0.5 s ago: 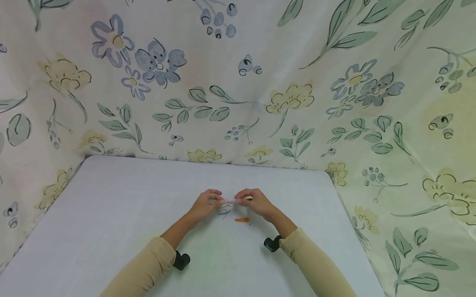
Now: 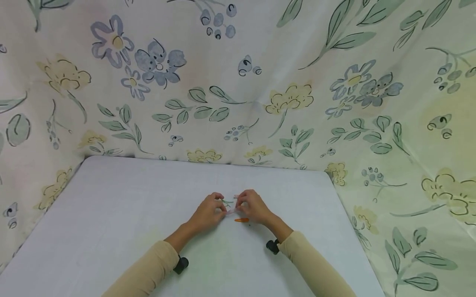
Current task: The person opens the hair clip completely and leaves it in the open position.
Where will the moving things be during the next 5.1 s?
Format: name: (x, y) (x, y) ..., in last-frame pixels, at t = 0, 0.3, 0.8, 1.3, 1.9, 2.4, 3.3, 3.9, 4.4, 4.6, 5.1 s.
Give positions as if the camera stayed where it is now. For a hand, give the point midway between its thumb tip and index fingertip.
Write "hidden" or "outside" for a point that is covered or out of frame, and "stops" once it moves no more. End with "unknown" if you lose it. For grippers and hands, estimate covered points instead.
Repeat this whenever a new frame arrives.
orange hair clip: (242, 220) (242, 220) (242, 220) (242, 220) (241, 220) (241, 221) (241, 221) (243, 210) (242, 204) stops
left hand: (225, 215) (226, 217) (225, 217) (227, 217) (232, 223) (233, 223) (237, 223) (236, 211) (235, 207) stops
right hand: (236, 210) (236, 211) (235, 213) (235, 213) (246, 221) (246, 220) (246, 222) (245, 211) (246, 207) stops

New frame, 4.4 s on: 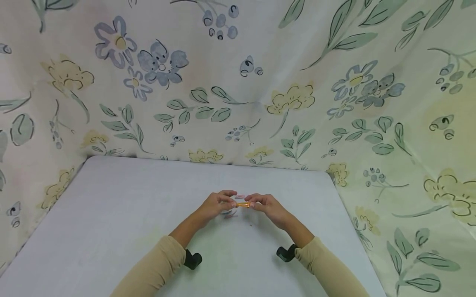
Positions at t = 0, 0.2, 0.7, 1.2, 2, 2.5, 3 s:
orange hair clip: (243, 205) (243, 204) (243, 202) (243, 201) (243, 201) (243, 205) (243, 216)
left hand: (236, 207) (237, 206) (236, 204) (237, 203) (236, 204) (236, 207) (237, 219)

